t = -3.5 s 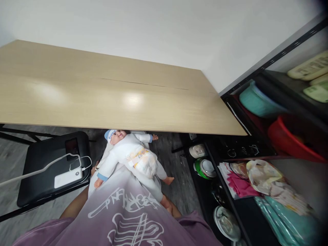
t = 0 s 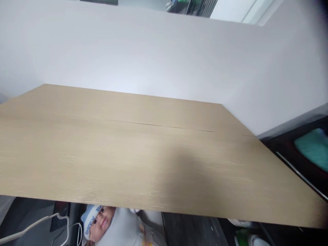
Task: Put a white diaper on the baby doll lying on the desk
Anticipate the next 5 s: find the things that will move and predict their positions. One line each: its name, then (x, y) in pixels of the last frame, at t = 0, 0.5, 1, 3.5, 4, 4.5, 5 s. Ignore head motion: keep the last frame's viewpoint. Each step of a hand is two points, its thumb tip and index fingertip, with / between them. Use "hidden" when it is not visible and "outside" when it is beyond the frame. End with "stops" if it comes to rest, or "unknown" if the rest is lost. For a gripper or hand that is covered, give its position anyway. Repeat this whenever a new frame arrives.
baby doll in white outfit: (125, 231) (125, 231) (125, 231) (121, 244) outside outside outside
white diaper with orange print: (149, 236) (149, 236) (149, 236) outside outside (157, 221) (159, 216)

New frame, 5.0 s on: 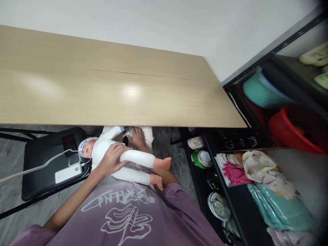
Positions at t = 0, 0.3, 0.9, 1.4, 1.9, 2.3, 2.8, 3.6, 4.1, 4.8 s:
baby doll in white outfit: (110, 152) (109, 153) (109, 153) (110, 155) (107, 160) (108, 162) (129, 147) (130, 116) (130, 94) (130, 70)
left hand: (129, 159)/(132, 149) (129, 160)/(132, 149) (130, 160)/(133, 151) (132, 164)/(133, 158) (128, 181)/(127, 175) (134, 185)/(133, 184) (107, 151)/(91, 136) (109, 110)/(104, 103) (111, 88)/(104, 87) (115, 65)/(106, 65)
right hand: (128, 135)/(131, 127) (131, 135)/(132, 128) (143, 131)/(146, 127) (151, 135)/(149, 133) (119, 142)/(106, 138) (114, 146)/(110, 143) (148, 137)/(148, 127) (154, 110)/(155, 106) (149, 91)/(152, 90) (146, 70)/(150, 68)

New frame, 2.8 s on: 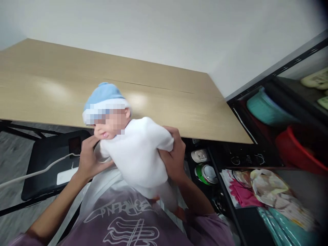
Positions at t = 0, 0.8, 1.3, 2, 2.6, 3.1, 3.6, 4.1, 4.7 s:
baby doll in white outfit: (137, 152) (137, 121) (139, 101) (140, 80) (138, 78) (139, 75) stops
white diaper with orange print: (142, 146) (142, 146) (142, 146) (142, 146) (142, 146) (142, 146) (144, 155) (137, 136) (135, 140)
left hand: (114, 154)/(102, 138) (118, 115)/(114, 109) (122, 96)/(115, 94) (127, 76)/(118, 75) (119, 81)/(111, 71) (131, 158)/(132, 157) (146, 154)/(145, 155) (137, 136)/(136, 137) (137, 141)/(135, 141)
right hand: (156, 143)/(157, 133) (161, 119)/(161, 115) (157, 101)/(159, 100) (155, 82)/(159, 80) (157, 88)/(163, 79) (161, 149)/(159, 144) (150, 155)/(149, 155) (140, 135)/(144, 131) (131, 128)/(135, 117)

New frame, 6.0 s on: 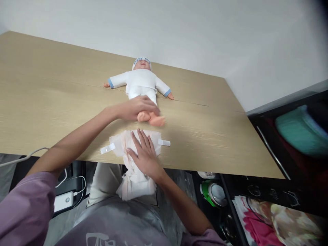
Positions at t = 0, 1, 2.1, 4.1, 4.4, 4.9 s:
baby doll in white outfit: (141, 85) (141, 72) (139, 86) (140, 98) stops
white diaper with orange print: (136, 164) hidden (138, 116) (140, 109) (140, 109) (138, 113)
left hand: (149, 118)/(158, 118) (156, 92)/(161, 83) (115, 119)/(129, 118) unknown

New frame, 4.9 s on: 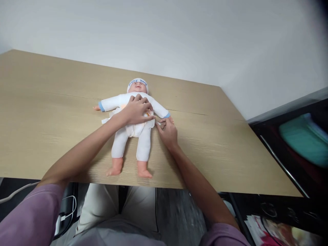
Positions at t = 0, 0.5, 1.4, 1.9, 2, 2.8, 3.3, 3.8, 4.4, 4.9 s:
left hand: (154, 117)/(150, 112) (152, 121)/(152, 108) (149, 121)/(152, 109) (144, 113)/(147, 98) (134, 105)/(136, 98) (110, 117)/(104, 121) (121, 106)/(117, 113) (125, 103)/(124, 104) (129, 106)/(124, 104) (132, 145)/(130, 146)
right hand: (156, 122)/(159, 124) (156, 122)/(160, 122) (147, 113)/(151, 117) (149, 125)/(145, 113) (149, 124)/(145, 113) (120, 113)/(121, 107) (121, 113)/(121, 101) (131, 109)/(125, 99) (136, 111)/(131, 104) (138, 146)/(137, 146)

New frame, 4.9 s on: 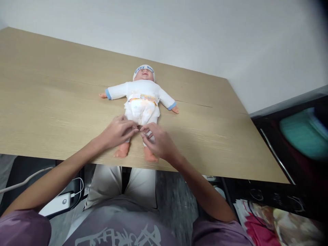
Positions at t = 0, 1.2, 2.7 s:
left hand: (138, 131)/(136, 132) (138, 117)/(132, 114) (136, 112)/(133, 110)
right hand: (144, 132)/(143, 132) (141, 121)/(146, 117) (146, 116)/(149, 118)

